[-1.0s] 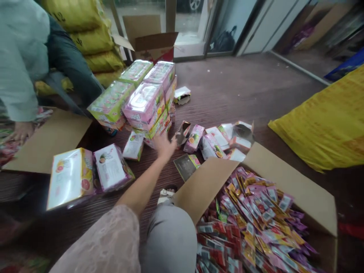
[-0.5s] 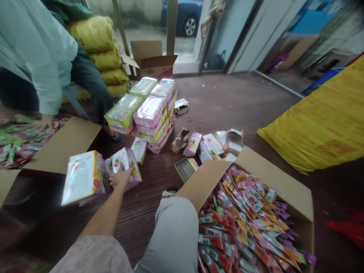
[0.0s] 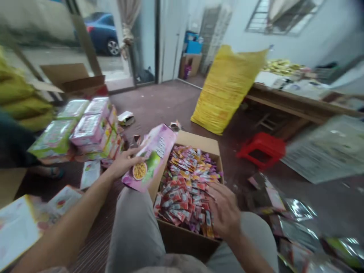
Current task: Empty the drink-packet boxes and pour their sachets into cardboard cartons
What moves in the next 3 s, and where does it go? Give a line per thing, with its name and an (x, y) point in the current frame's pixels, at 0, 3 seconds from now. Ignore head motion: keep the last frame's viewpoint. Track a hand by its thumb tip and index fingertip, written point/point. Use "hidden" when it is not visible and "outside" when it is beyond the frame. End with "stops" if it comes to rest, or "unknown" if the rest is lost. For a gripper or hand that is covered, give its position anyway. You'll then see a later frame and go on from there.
pink passion fruit drink box: (150, 158) (199, 167)
left hand: (145, 162)/(147, 152) (185, 159)/(187, 159)
right hand: (198, 196)/(196, 183) (215, 170)/(213, 172)

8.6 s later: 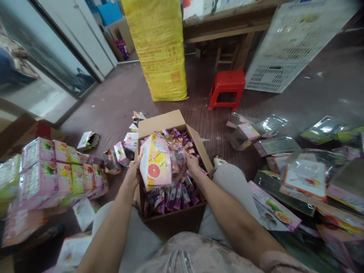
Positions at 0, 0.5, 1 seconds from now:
pink and yellow grapefruit drink box: (160, 162) (136, 172) (105, 186)
right hand: (183, 151)/(185, 161) (176, 151)/(177, 156) (138, 179)/(141, 171)

